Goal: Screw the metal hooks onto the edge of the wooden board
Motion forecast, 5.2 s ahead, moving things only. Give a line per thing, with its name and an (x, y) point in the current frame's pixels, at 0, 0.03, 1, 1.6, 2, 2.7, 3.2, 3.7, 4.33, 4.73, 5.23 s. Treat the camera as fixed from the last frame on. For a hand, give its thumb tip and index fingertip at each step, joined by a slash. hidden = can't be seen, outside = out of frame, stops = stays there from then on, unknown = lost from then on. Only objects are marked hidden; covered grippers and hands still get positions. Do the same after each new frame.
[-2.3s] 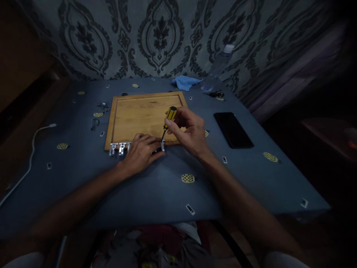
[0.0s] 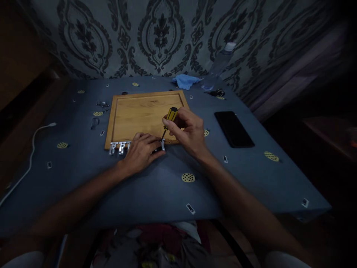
right hand: (160, 119)/(169, 125) (159, 119)/(169, 125) (163, 116)/(174, 120) (161, 119)/(172, 122) (160, 120)/(173, 122) (159, 122)/(171, 124) (162, 118)/(178, 125) (161, 119)/(177, 126) (159, 123)/(169, 126) (159, 119)/(175, 128) (166, 116)/(180, 128)

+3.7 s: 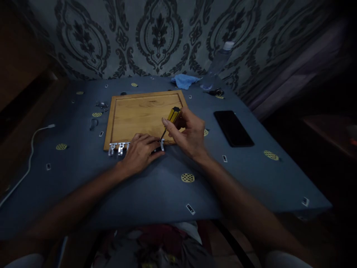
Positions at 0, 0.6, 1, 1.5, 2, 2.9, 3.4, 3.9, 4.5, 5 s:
right hand: (160, 119)/(175, 126) (157, 123)/(168, 127) (157, 120)/(173, 128) (164, 116)/(178, 128) (162, 119)/(175, 128) (159, 120)/(162, 116) (156, 121)/(173, 126) (163, 116)/(176, 124) stops

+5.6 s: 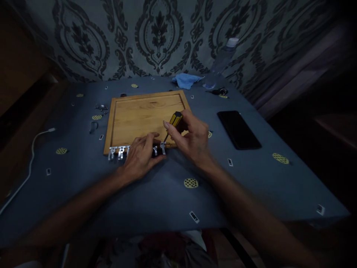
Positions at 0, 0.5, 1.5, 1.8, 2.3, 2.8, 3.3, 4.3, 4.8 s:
yellow and black screwdriver: (173, 123) (178, 123) (171, 124) (171, 124) (184, 120) (174, 124) (174, 121) (170, 124) (171, 124)
right hand: (163, 122)/(177, 131) (168, 120)/(178, 129) (159, 127)/(163, 126) (158, 127)/(172, 132) (168, 119)/(179, 128) (162, 122)/(177, 131) (160, 123)/(173, 128) (158, 128)/(166, 129) (159, 124)/(176, 132)

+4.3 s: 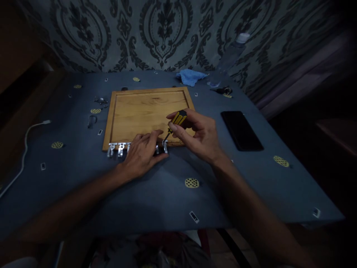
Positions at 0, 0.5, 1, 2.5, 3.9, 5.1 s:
yellow and black screwdriver: (176, 121) (177, 122) (181, 121) (171, 127) (177, 120) (185, 120)
right hand: (164, 126)/(171, 127) (164, 121)/(182, 130) (169, 119)/(180, 130) (159, 132)/(172, 135) (162, 123)/(177, 128) (171, 120)/(183, 127)

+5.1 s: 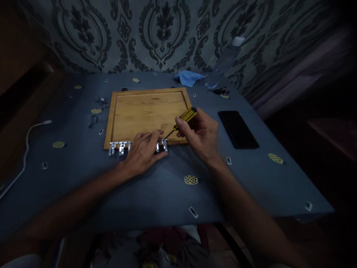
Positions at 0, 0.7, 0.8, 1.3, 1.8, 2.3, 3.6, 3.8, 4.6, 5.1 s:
yellow and black screwdriver: (184, 119) (183, 120) (186, 118) (181, 122) (178, 120) (175, 120) (186, 121) (185, 121) (178, 120) (191, 118)
right hand: (171, 119)/(183, 126) (171, 120)/(182, 126) (172, 119)/(184, 126) (169, 126)/(177, 128) (168, 126)/(168, 122) (163, 123)/(175, 129) (176, 119)/(182, 127) (175, 120)/(182, 128) (166, 124)/(173, 127) (182, 116)/(186, 122)

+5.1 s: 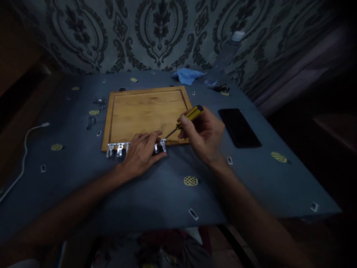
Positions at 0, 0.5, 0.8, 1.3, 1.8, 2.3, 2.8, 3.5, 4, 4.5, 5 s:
yellow and black screwdriver: (189, 118) (186, 119) (184, 121) (180, 122) (178, 123) (182, 123) (178, 123) (176, 124) (177, 122) (184, 120) (180, 121)
right hand: (179, 116)/(184, 122) (173, 120)/(182, 126) (172, 121)/(180, 127) (167, 124)/(177, 129) (163, 125)/(177, 131) (169, 123)/(181, 132) (165, 126)/(175, 131) (164, 129)/(169, 131) (166, 125)/(172, 131) (172, 121)/(178, 129) (167, 124)/(174, 130)

